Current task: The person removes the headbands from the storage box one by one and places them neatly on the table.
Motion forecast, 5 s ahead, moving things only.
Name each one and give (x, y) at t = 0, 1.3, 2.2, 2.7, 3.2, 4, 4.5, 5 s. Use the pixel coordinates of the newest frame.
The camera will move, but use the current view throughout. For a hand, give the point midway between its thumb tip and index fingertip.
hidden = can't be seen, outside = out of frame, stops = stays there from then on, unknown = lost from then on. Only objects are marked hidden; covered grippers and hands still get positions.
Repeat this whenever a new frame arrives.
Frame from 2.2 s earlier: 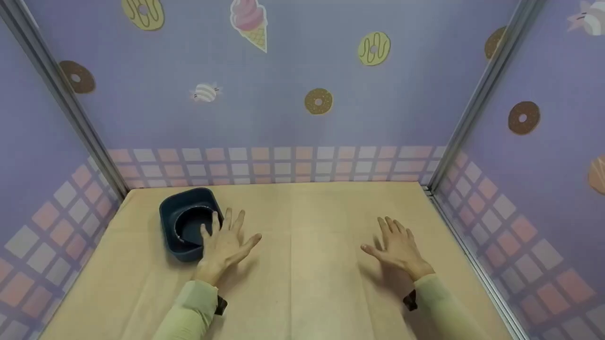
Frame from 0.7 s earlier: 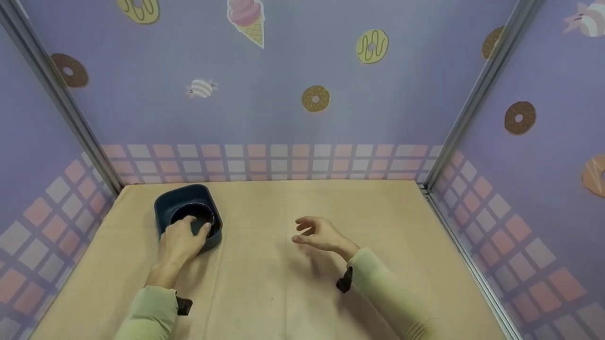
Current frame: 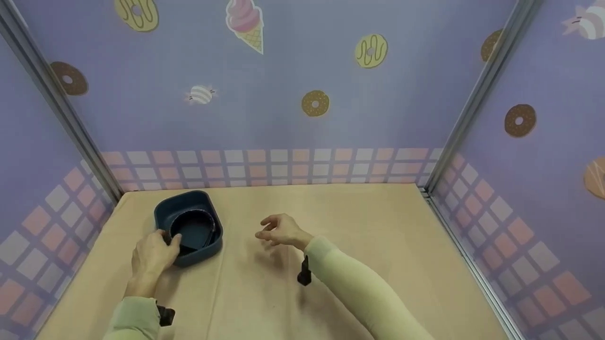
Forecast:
dark blue storage box: (188, 227) (189, 225) (192, 227) (197, 229) (203, 231) (221, 235) (230, 240) (237, 246)
black toothed headband: (193, 230) (193, 227) (196, 228) (201, 231) (208, 233) (224, 237) (233, 242) (240, 248)
left hand: (171, 229) (158, 235) (162, 235) (167, 237) (174, 238) (190, 238) (200, 240) (206, 245)
right hand: (255, 227) (217, 224) (220, 224) (225, 227) (231, 232) (246, 240) (255, 247) (264, 255)

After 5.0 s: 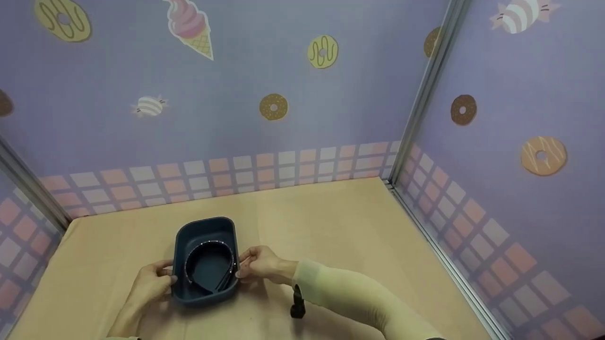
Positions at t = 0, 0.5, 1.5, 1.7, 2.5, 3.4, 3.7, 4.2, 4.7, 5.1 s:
dark blue storage box: (205, 262) (212, 266) (221, 270) stops
black toothed headband: (209, 263) (216, 268) (226, 273) (226, 273) (225, 272) (226, 274) (225, 274) (225, 272) (228, 267) (239, 258)
left hand: (171, 266) (179, 269) (189, 272) stops
right hand: (235, 267) (243, 271) (228, 240) (224, 242) (225, 248) (220, 250) (219, 251) (219, 249) (222, 239) (232, 230)

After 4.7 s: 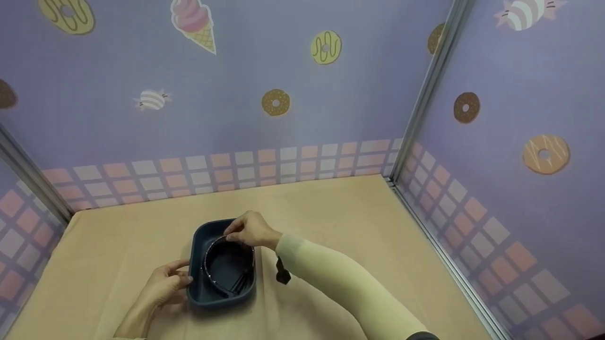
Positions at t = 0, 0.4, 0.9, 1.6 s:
black toothed headband: (229, 261) (240, 252) (259, 234) (280, 228)
right hand: (223, 233) (233, 225) (252, 209) (275, 203)

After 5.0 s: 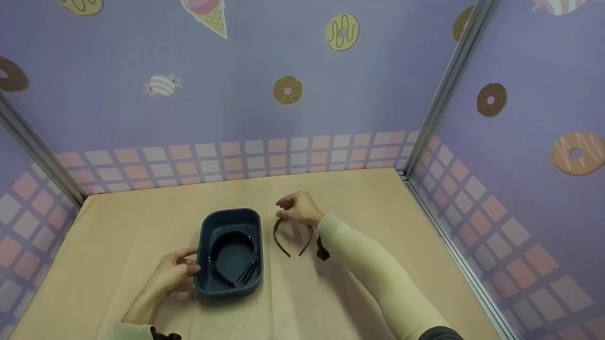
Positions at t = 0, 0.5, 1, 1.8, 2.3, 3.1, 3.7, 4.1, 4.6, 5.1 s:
black toothed headband: (233, 256) (233, 256) (233, 256) (233, 256) (233, 256) (234, 256) (234, 255) (234, 250) (241, 243) (267, 232)
right hand: (274, 205) (258, 210) (244, 216) (227, 229) (220, 232) (217, 234) (218, 232) (218, 227) (228, 217) (253, 206)

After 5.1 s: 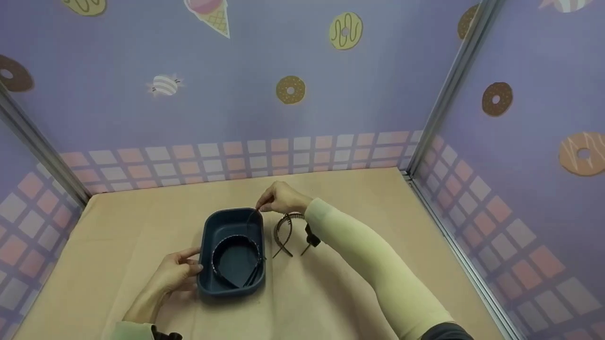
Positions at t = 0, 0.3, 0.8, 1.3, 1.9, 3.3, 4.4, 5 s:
black toothed headband: (269, 231) (287, 223) (308, 217) (325, 218) (335, 223) (343, 229) stops
right hand: (255, 205) (273, 197) (296, 192) (313, 194) (322, 200) (331, 208) (324, 200) (301, 202)

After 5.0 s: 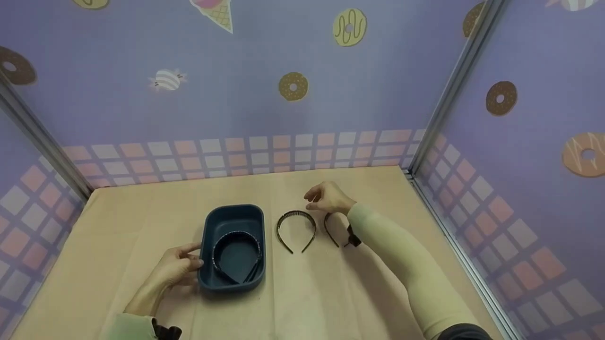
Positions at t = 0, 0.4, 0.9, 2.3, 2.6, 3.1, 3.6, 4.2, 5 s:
right hand: (302, 199) (284, 204) (260, 210) (216, 237) (215, 242) (216, 241) (219, 238) (218, 235) (221, 222)

